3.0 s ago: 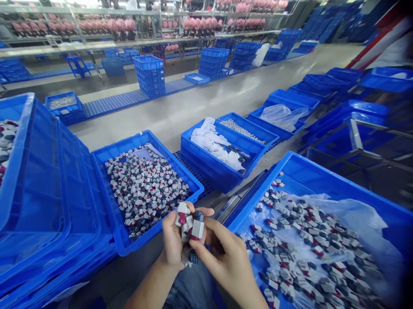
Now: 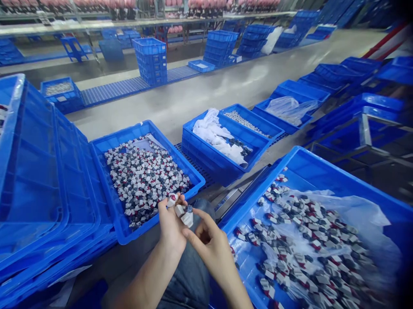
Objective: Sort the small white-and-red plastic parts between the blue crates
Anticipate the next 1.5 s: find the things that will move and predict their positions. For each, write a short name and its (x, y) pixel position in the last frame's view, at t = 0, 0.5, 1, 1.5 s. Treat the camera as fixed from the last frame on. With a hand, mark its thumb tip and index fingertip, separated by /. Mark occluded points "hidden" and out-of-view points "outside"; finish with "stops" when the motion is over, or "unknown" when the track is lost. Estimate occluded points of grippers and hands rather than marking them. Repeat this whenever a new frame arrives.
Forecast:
handful of small white-and-red plastic parts: (175, 204) (168, 216) (183, 247) (189, 258)
small white, grey and red plastic part: (187, 217) (187, 205) (197, 224) (211, 242)
left hand: (171, 198)/(179, 195) (167, 203)/(171, 198) (183, 224)/(184, 221) (197, 237)/(190, 228)
right hand: (187, 228)/(190, 212) (181, 181)/(184, 173) (206, 205)/(198, 200) (221, 220)/(213, 208)

